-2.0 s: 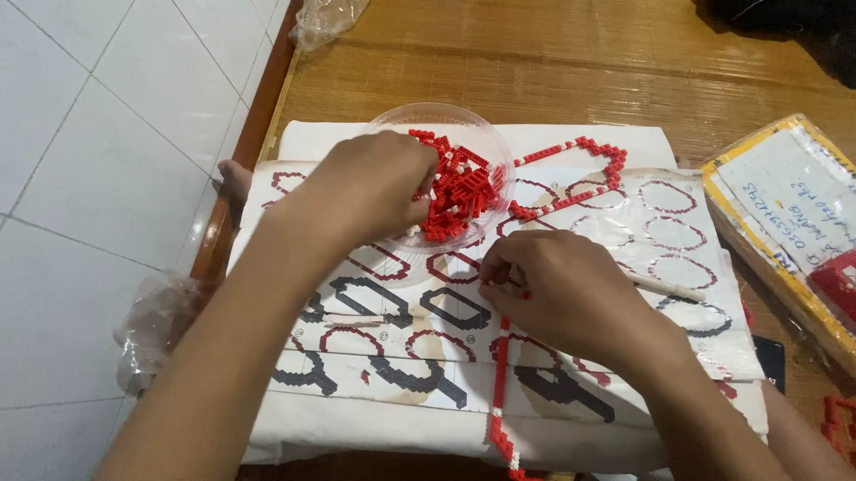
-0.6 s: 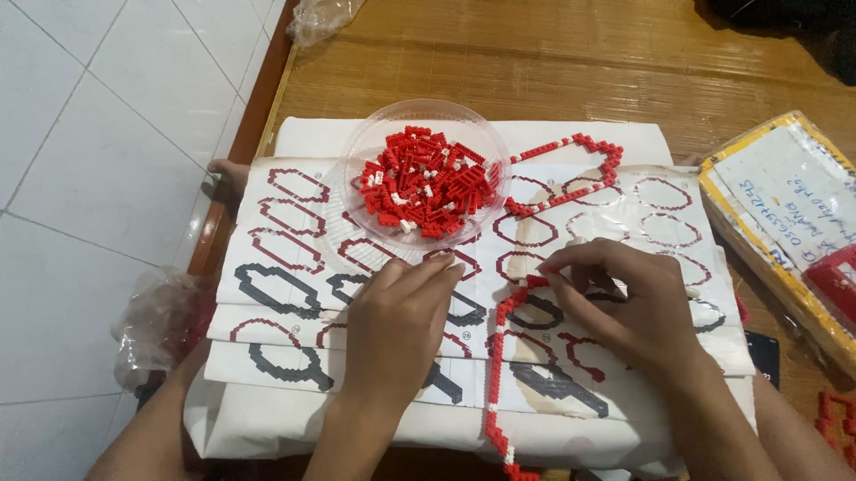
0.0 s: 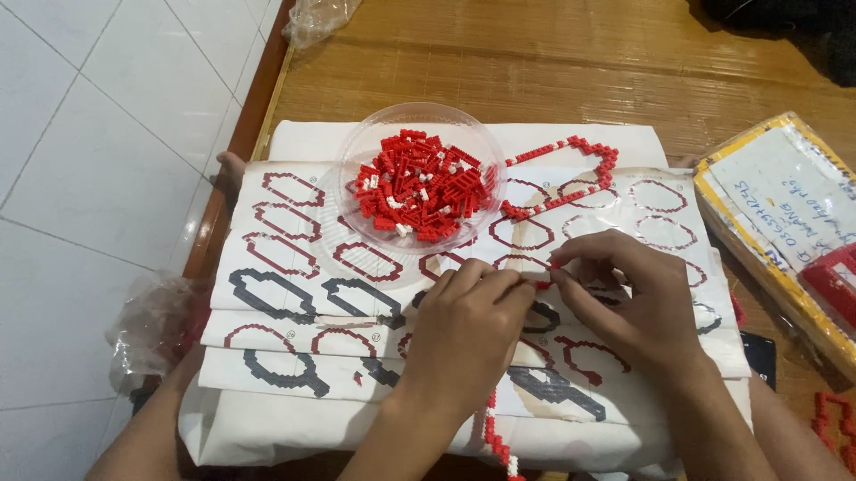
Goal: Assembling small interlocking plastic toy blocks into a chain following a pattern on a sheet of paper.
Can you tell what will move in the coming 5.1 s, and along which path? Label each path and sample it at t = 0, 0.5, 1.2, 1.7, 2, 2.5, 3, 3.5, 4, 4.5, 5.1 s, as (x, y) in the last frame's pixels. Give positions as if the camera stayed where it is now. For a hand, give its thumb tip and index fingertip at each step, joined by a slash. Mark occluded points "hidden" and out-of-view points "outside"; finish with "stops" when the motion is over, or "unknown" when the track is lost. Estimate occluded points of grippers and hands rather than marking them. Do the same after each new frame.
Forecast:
open chain of red and white blocks: (491, 397) (500, 398) (526, 397) (535, 395) (539, 373) (535, 362) (523, 357) (520, 357) (516, 351) (510, 345) (514, 409)
small white mallet: (614, 273) (614, 273) (614, 273) (614, 273) (614, 273) (614, 273) (614, 273) (614, 273) (614, 273) (614, 273) (582, 267)
small red block: (554, 265) (545, 274) (501, 309) (500, 299) (498, 301) (499, 300) (496, 295) (495, 294) (496, 294) (494, 295) (519, 286)
left hand: (516, 304)/(529, 294) (498, 308)/(501, 294) (488, 311)/(490, 294) (491, 312)/(488, 309) (497, 320)/(487, 320) (495, 325)/(488, 298) (491, 313)/(489, 302) (490, 312)/(489, 303) (490, 312)/(488, 301) (481, 327)/(487, 306) (504, 313)/(513, 283)
right hand: (558, 275)/(558, 264) (546, 284)/(545, 271) (505, 311)/(506, 304) (510, 311)/(510, 302) (508, 309)/(507, 304) (510, 305)/(508, 299) (509, 303)/(508, 297) (509, 302)/(507, 298) (510, 301)/(508, 297) (513, 304)/(509, 306) (590, 274)/(582, 266)

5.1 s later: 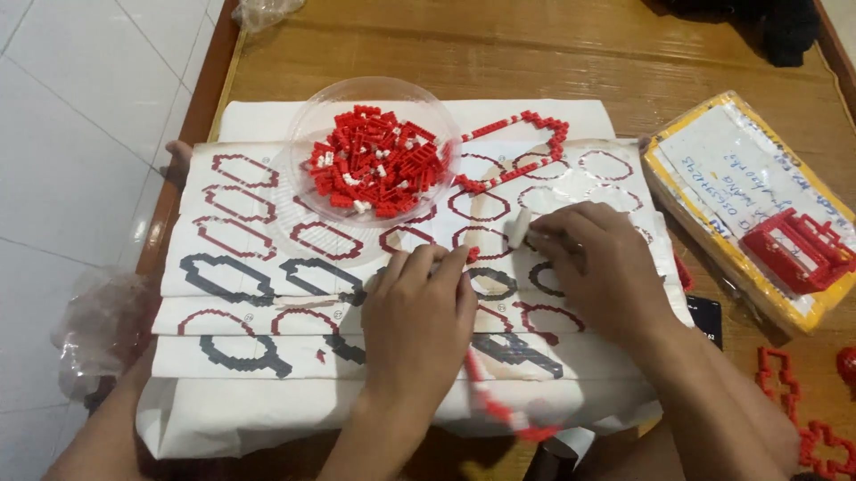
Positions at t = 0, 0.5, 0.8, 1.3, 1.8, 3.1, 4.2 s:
open chain of red and white blocks: (473, 371) (478, 235) (482, 244) (484, 242) (476, 241) (442, 265) (484, 335)
small white mallet: (532, 232) (508, 235) (522, 223) (528, 222) (504, 239) (515, 202) (515, 202)
small red block: (473, 254) (481, 234) (485, 244) (486, 242) hidden hidden hidden
left hand: (460, 281)/(468, 251) (467, 260)/(478, 235) (463, 265)/(475, 239) (459, 267)/(474, 239) (461, 268)/(474, 235) (483, 263)/(482, 227) (436, 261)/(429, 255)
right hand: (540, 239)/(533, 232) (528, 245)/(515, 247) (535, 230)/(518, 233) (538, 227)/(532, 239) (522, 246)/(506, 248) (501, 268)/(494, 250) (481, 257)/(466, 250)

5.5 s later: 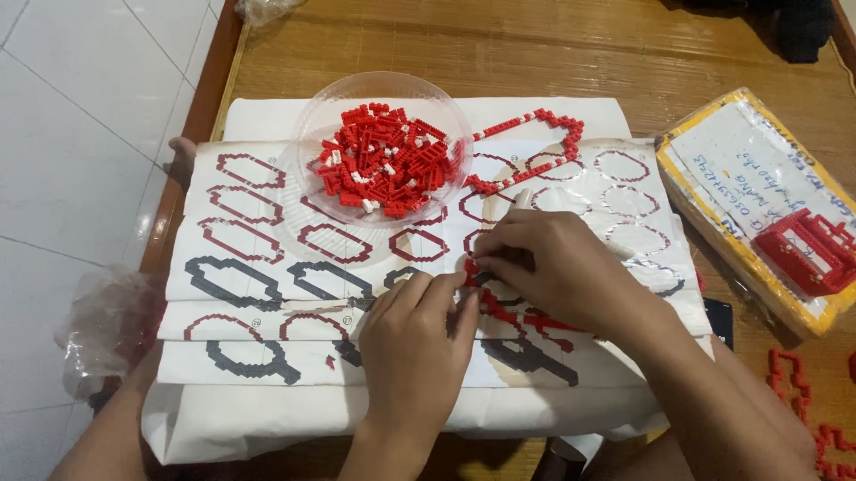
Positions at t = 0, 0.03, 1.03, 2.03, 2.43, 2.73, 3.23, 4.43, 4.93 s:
open chain of red and white blocks: (532, 319) (532, 319) (512, 314) (509, 310) stops

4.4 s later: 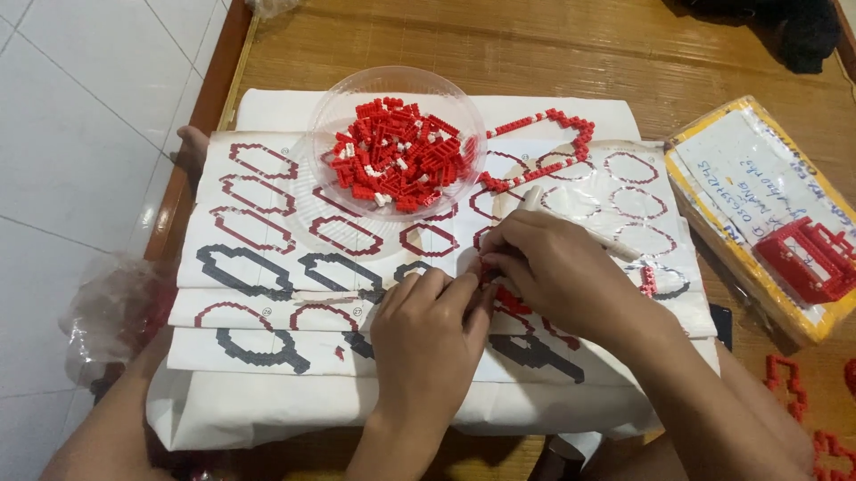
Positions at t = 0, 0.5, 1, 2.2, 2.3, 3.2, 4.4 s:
open chain of red and white blocks: (516, 306) (517, 308) (516, 307) (528, 326) (514, 334) (517, 337) (436, 394)
small white mallet: (562, 219) (562, 219) (562, 219) (559, 209) (558, 213) (542, 234) (551, 219)
left hand: (478, 295)/(474, 283) (474, 300)/(473, 280) (478, 294)/(470, 290) (475, 276)/(479, 245) (465, 275)/(483, 241) (471, 269)/(479, 258) (496, 263)/(509, 247)
right hand: (495, 255)/(491, 256) (498, 253)/(495, 259) (502, 258)/(492, 262) (558, 221)/(560, 199) (551, 223)/(545, 206) (544, 242)/(516, 233) (558, 235)/(543, 207)

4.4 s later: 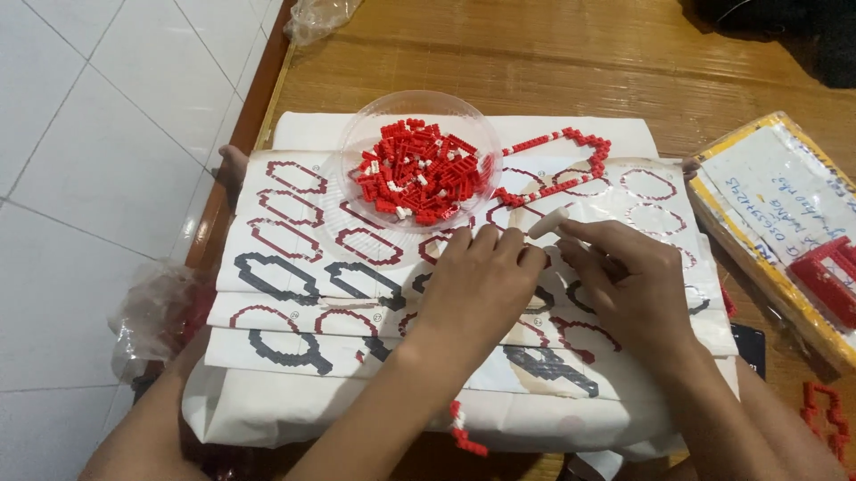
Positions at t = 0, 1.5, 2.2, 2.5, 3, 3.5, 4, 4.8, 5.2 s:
open chain of red and white blocks: (452, 401) (447, 297) (437, 250) (448, 251) stops
small white mallet: (562, 231) (573, 228) (573, 231) (571, 231) (568, 240) (572, 249) stops
left hand: (512, 274)/(525, 259) (540, 298)/(553, 293) (502, 304)/(542, 278) (429, 194)/(447, 173) (391, 188)/(408, 180) (353, 153)/(362, 128) (341, 123)/(351, 109) (381, 163)/(390, 157) (385, 185)/(382, 183)
right hand: (573, 248)/(558, 221) (577, 242)/(572, 226) (576, 243)/(576, 229) (573, 241)/(580, 235) (571, 245)/(572, 231) (433, 174)/(416, 168) (423, 171)/(410, 191) (469, 134)/(456, 147) (468, 138)/(457, 149)

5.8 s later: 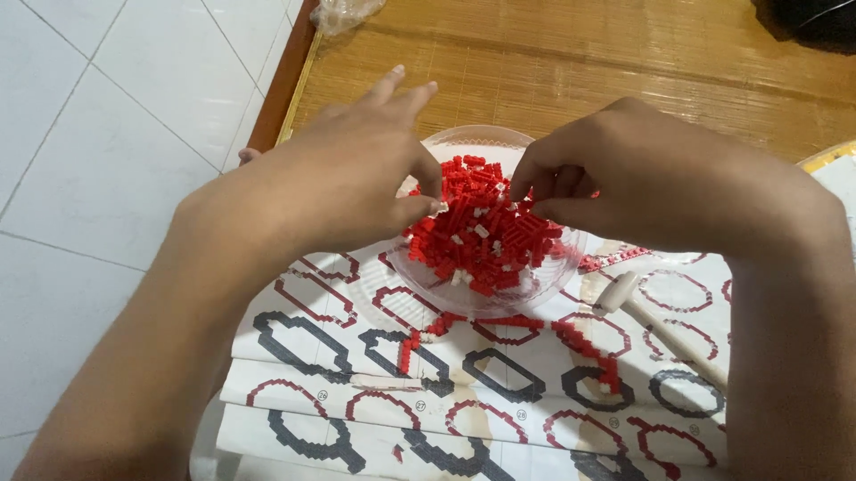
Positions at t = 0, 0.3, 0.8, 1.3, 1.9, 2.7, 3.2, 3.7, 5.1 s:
open chain of red and white blocks: (506, 321) (506, 321) (506, 321) (506, 321) (506, 321) (465, 319) (514, 323) outside (576, 393)
small red block: (527, 203) (525, 200) (528, 206) (495, 215) outside (669, 407) (678, 412) (633, 382) hidden
small white block: (440, 207) (426, 208) hidden hidden (625, 466) hidden hidden hidden (572, 375)
left hand: (434, 213)/(438, 206) (414, 213)/(408, 212) (428, 248)/(438, 243) (457, 239)/(457, 218) outside/(612, 466) (563, 389)/(618, 380) (550, 380)/(610, 362) (555, 371)/(557, 371) (556, 367)/(545, 372)
right hand: (554, 208)/(534, 226) (555, 201)/(543, 225) (553, 208)/(551, 223) (533, 219)/(482, 219) outside/(627, 471) (670, 431)/(670, 399) (679, 432)/(670, 406) (633, 398)/(636, 387) (592, 385)/(581, 368)

